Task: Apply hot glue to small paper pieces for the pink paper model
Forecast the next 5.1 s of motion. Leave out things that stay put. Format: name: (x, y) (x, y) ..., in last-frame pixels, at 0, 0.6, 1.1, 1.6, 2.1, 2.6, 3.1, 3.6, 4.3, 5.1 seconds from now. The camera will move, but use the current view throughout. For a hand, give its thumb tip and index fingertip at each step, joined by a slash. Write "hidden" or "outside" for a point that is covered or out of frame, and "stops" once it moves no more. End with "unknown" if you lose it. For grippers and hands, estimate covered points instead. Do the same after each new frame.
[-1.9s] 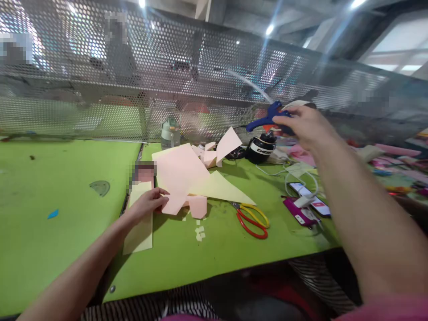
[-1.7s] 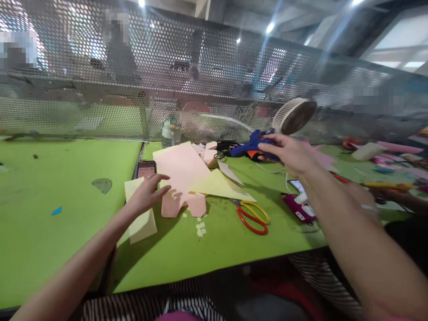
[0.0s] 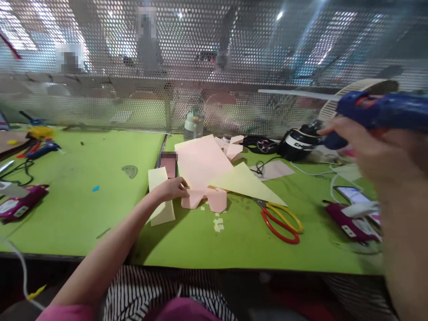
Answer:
blue hot glue gun: (374, 112) (273, 169) (298, 161) (279, 171) (273, 173) (290, 172) (334, 188) (341, 197) (338, 220) (316, 225)
folded pink paper model: (204, 198) (193, 165) (190, 161) (196, 168) (200, 172) (195, 169) (200, 175) stops
tiny pale yellow paper piece: hidden hidden hidden hidden hidden hidden hidden hidden (208, 200) (197, 181)
left hand: (190, 194)/(188, 188) (176, 164)/(176, 163) (174, 165)/(175, 163) (180, 168)/(181, 164) (182, 170)/(184, 164) (180, 169)/(180, 164) (199, 186)/(201, 183) (198, 203)/(200, 206) (207, 203)/(209, 204) (196, 180)/(194, 177)
right hand: (329, 123)/(319, 129) (247, 160)/(246, 164) (284, 156)/(269, 152) (268, 173)/(247, 168) (267, 176)/(247, 175) (281, 174)/(258, 167) (337, 197)/(302, 186) (322, 195)/(298, 182) (315, 220)/(290, 203) (295, 225)/(272, 205)

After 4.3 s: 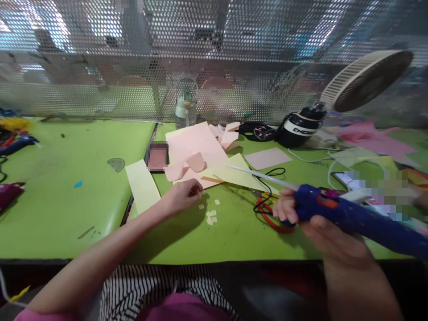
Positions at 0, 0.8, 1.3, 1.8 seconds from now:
blue hot glue gun: (344, 214) (317, 219) (301, 206) (298, 207)
tiny pale yellow paper piece: (200, 192) (188, 172) stops
left hand: (199, 196)/(201, 196) (186, 172)/(185, 168) stops
right hand: (316, 214)/(288, 195) (292, 219)/(267, 197) (295, 214)/(267, 191) (287, 216)/(262, 194)

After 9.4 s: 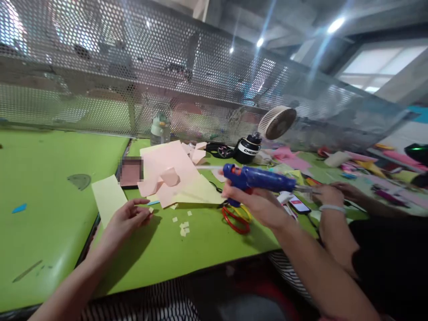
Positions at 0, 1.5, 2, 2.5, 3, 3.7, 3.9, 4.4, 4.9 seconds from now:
blue hot glue gun: hidden (206, 203) (198, 203) (198, 202) (197, 202) (195, 204) (197, 207) (193, 218) (200, 208)
tiny pale yellow paper piece: (151, 210) (164, 205) stops
left hand: (156, 207)/(150, 203) (162, 203)/(156, 186) stops

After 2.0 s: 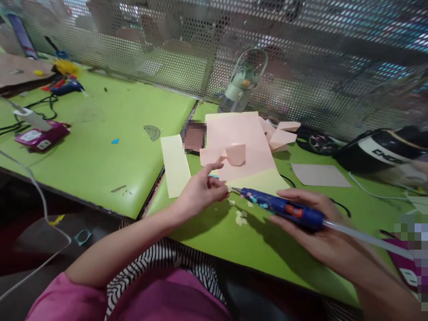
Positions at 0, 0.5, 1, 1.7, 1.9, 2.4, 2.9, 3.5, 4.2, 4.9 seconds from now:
blue hot glue gun: (286, 210) (288, 208) (287, 208) (284, 210) (281, 213) (270, 223) (290, 218) stops
left hand: (228, 190)/(225, 167) (229, 191)/(227, 168) (230, 192)/(227, 169) (229, 193)/(228, 170) (229, 193)/(228, 170) (228, 189)/(226, 170) (230, 188)/(227, 167) (231, 189)/(229, 168) (231, 189)/(229, 168) (231, 190)/(233, 173)
right hand: (273, 212)/(276, 191) (274, 212)/(283, 192) (276, 214)/(285, 198) (273, 216)/(283, 201) (268, 217)/(280, 203) (261, 224)/(259, 204) (263, 220)/(274, 223) (261, 221)/(276, 224) (260, 221)/(277, 225) (259, 221)/(285, 229)

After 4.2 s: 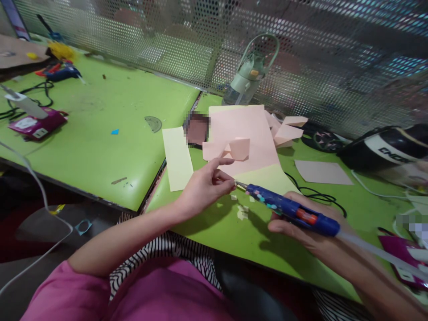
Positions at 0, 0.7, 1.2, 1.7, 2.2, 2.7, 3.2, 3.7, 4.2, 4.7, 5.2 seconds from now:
blue hot glue gun: (294, 210) (294, 213) (293, 213) (294, 214) (292, 213) (293, 216) (293, 214) (289, 215) (294, 217) (290, 216) (287, 221)
tiny pale yellow paper piece: (235, 183) (236, 183) (237, 183) (235, 183) (236, 184) (236, 185) (237, 185) (236, 185) (237, 186) (237, 187) (239, 191)
left hand: (235, 183)/(234, 163) (235, 185)/(237, 167) (235, 185)/(236, 166) (234, 184)/(233, 165) (234, 185)/(234, 166) (234, 186)/(235, 167) (234, 187)/(236, 168) (235, 186)/(238, 171) (237, 186)/(237, 171) (237, 186)/(237, 171) (242, 188)/(236, 173)
right hand: (265, 216)/(281, 220) (264, 216)/(290, 225) (265, 216)/(277, 220) (264, 218)/(276, 220) (265, 214)/(281, 221) (260, 219)/(283, 224) (263, 217)/(284, 224) (263, 217)/(290, 227) (268, 217)/(288, 228) (263, 218)/(292, 229) (266, 226)/(291, 233)

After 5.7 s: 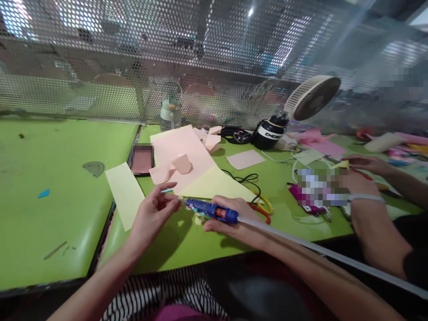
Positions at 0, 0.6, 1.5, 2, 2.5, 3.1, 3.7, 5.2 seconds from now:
blue hot glue gun: (213, 211) (211, 212) (218, 201) (234, 175) (238, 162) (237, 156) (248, 155) (231, 164)
tiny pale yellow paper piece: (181, 199) (180, 200) (178, 196) (182, 200) (185, 204) (184, 204) (184, 206) (186, 218)
left hand: (182, 197)/(176, 185) (180, 199)/(175, 185) (178, 196)/(174, 183) (181, 198)/(177, 185) (184, 201)/(180, 188) (184, 200)/(178, 187) (184, 201)/(177, 188) (187, 215)/(188, 204)
right hand: (200, 225)/(217, 218) (199, 229)/(215, 219) (205, 207)/(220, 210) (223, 180)/(231, 185) (225, 169)/(227, 170) (235, 155)/(235, 156) (242, 156)/(244, 156) (232, 178)/(228, 163)

